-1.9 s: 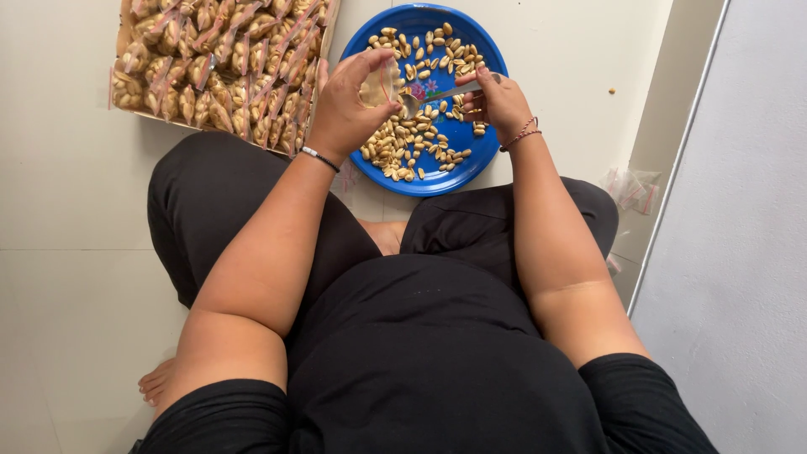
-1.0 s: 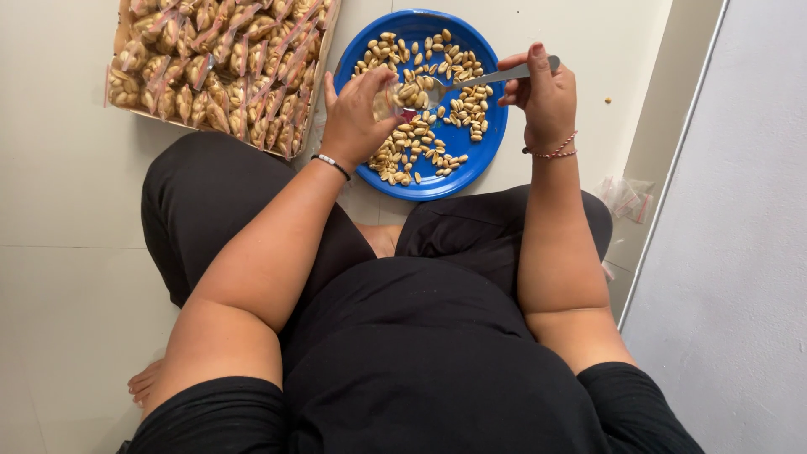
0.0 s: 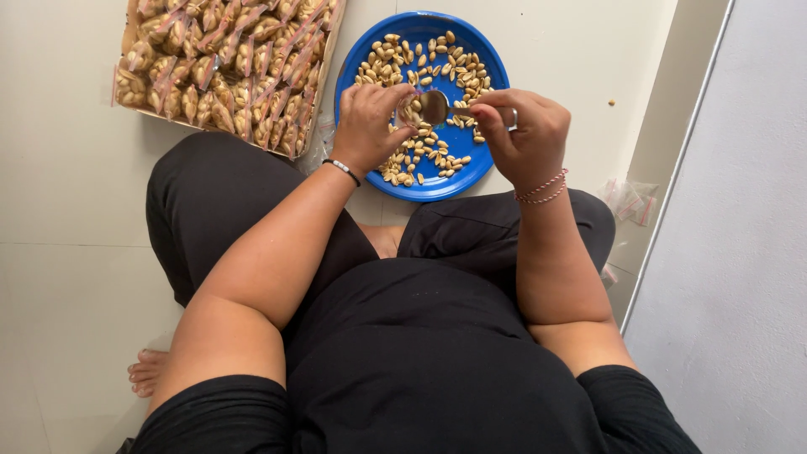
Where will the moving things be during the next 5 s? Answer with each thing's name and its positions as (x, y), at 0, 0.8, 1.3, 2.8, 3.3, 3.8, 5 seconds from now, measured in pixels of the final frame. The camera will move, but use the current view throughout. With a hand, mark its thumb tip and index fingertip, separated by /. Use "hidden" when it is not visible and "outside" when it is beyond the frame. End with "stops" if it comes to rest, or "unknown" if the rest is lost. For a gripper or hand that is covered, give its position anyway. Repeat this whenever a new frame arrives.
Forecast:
metal spoon: (467, 111) (457, 121) (497, 100) hidden hidden hidden (486, 91)
small clear zip bag: (407, 112) (404, 120) (407, 111) (411, 115) (416, 122) (413, 119) (384, 91)
left hand: (413, 130)/(413, 92) (410, 138)/(421, 94) (405, 130)/(411, 95) (410, 130)/(412, 101) (420, 150)/(424, 105) (422, 143)/(421, 109) (392, 110)/(386, 77)
right hand: (467, 103)/(477, 105) (464, 115)/(461, 112) (515, 72)/(513, 84) (423, 125)/(429, 123) (433, 120)/(432, 121) (430, 122)/(432, 120) (539, 57)/(511, 75)

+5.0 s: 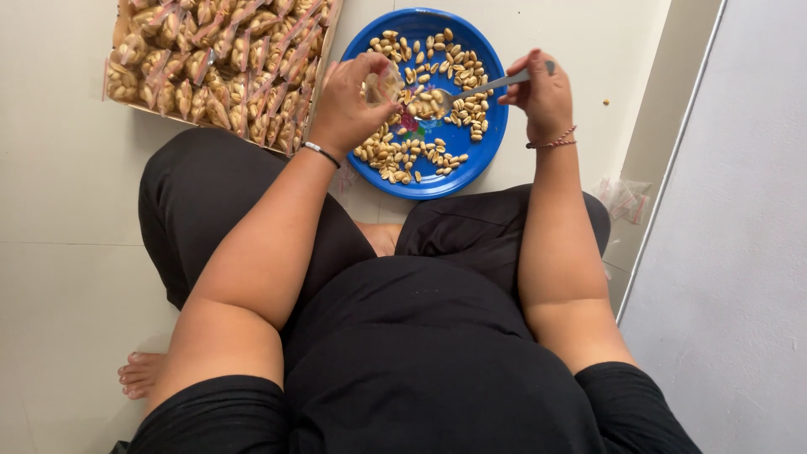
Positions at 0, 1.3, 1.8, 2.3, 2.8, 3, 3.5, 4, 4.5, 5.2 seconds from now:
metal spoon: (485, 87) (483, 103) (469, 108) (500, 77) (466, 87) (487, 77) (460, 89) (507, 81) (470, 128) (477, 125)
small clear zip bag: (383, 86) (403, 111) (398, 113) (395, 94) (387, 90) (385, 92) (388, 97) (389, 94) (399, 99) (413, 101)
left hand: (391, 105)/(386, 72) (411, 123)/(409, 95) (412, 125)/(410, 93) (401, 108)/(397, 80) (396, 102)/(388, 73) (390, 102)/(388, 76) (394, 106)/(392, 79) (394, 106)/(396, 78) (392, 98)/(398, 75) (413, 117)/(416, 91)
right hand: (539, 52)/(511, 70) (505, 90)/(503, 92) (485, 103)/(485, 103) (538, 57)/(522, 65) (512, 59)/(486, 76) (548, 49)/(515, 65) (495, 90)/(482, 92) (563, 52)/(537, 66) (498, 115)/(512, 117) (424, 107)/(429, 93)

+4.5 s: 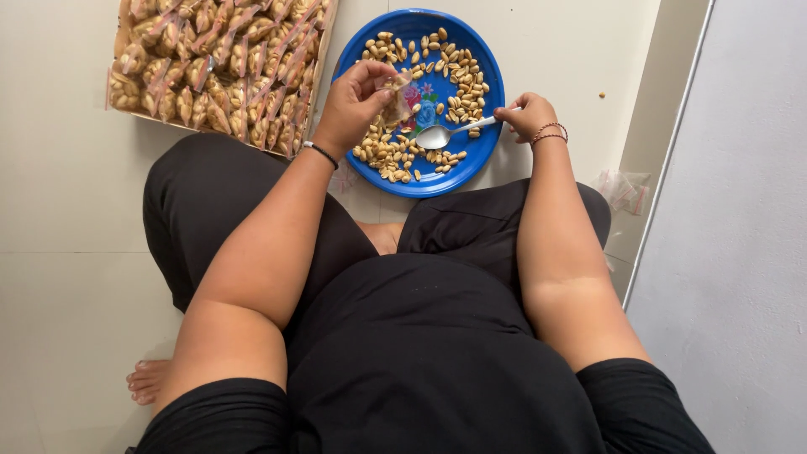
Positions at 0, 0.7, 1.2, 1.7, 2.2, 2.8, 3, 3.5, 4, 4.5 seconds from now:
small clear zip bag: (395, 98) (408, 100) (419, 105) (417, 106) (410, 109) (409, 110) stops
left hand: (388, 98)/(393, 75) (409, 117)/(411, 91) (410, 113)/(420, 101) (414, 107)/(419, 97) (417, 111)/(411, 112) (406, 105)/(410, 99) (405, 106)/(408, 100) (412, 111)/(411, 109) (410, 106)/(414, 108) (403, 107)/(409, 104)
right hand: (495, 112)/(509, 114) (419, 106)/(424, 92) (436, 94)/(435, 94) (429, 101)/(426, 97) (420, 109)/(422, 108) (426, 110)/(431, 105) (426, 114)/(428, 111) stops

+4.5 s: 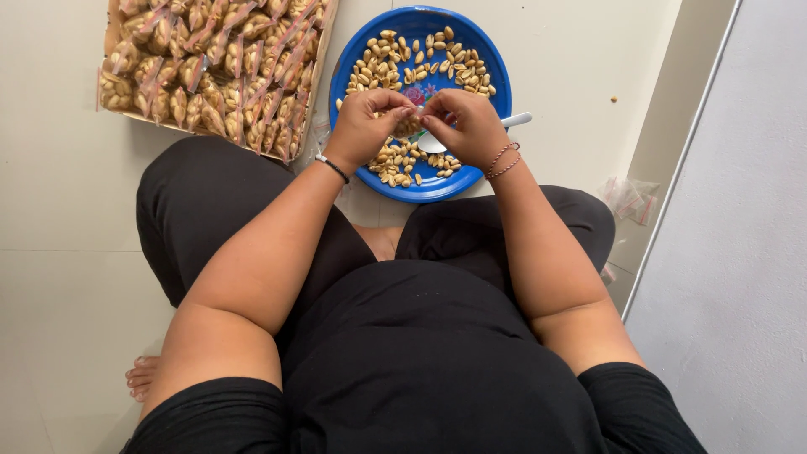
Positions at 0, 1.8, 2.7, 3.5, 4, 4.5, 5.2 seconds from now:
small clear zip bag: hidden hidden hidden (373, 131) (409, 116) (421, 117) (417, 132)
right hand: (425, 120)/(427, 120) (422, 122)/(419, 118) (357, 173)/(356, 173) (387, 121)/(378, 117) (434, 117)/(429, 116) (429, 118)/(439, 123) (422, 131)/(426, 131)

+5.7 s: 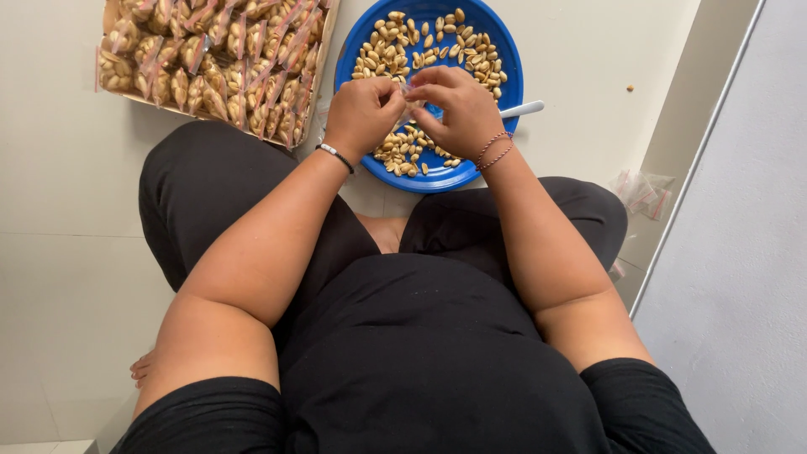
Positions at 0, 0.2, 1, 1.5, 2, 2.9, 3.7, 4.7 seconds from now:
metal spoon: (485, 117) (485, 117) (485, 117) (478, 118) (460, 113) (455, 104) (496, 67) (460, 102)
small clear zip bag: (403, 98) (406, 97) (406, 113) (388, 85) (385, 82) (386, 79) (388, 84) (401, 104)
left hand: (397, 97)/(397, 107) (409, 101)/(396, 86) (413, 142)/(421, 100) (404, 112)/(404, 66) (405, 105)/(400, 60) (403, 102)/(398, 59) (398, 103)/(390, 66) (411, 119)/(405, 85)
right hand: (417, 105)/(411, 102) (422, 105)/(423, 103) (464, 90)/(455, 95) (525, 96)/(530, 95) (459, 105)/(464, 103) (470, 79)/(464, 92) (559, 36)/(515, 55) (462, 97)/(467, 99)

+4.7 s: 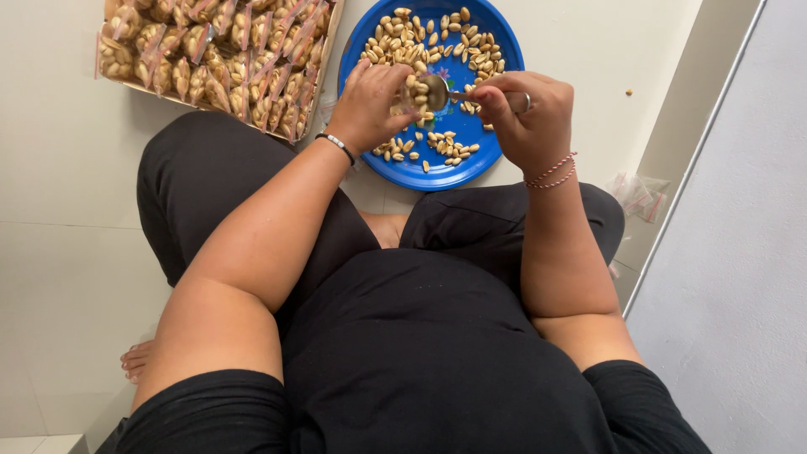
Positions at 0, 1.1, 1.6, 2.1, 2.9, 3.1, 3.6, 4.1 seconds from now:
metal spoon: (469, 97) (506, 42) (458, 73) (504, 59) (465, 85) (480, 81) (472, 85) (455, 96)
small clear zip bag: (406, 98) (404, 95) (389, 67) (389, 76) (403, 94) (403, 94) (399, 97) (398, 99)
left hand: (415, 114)/(412, 79) (410, 119)/(409, 70) (407, 88)/(403, 39) (400, 93)/(401, 48) (404, 105)/(408, 70) stops
right hand: (474, 91)/(477, 93) (526, 45)/(521, 35) (484, 59)/(468, 64) (555, 33)/(518, 47) (476, 76)/(475, 75) (497, 69)/(490, 69) (490, 73)/(482, 75) (461, 91)/(464, 95)

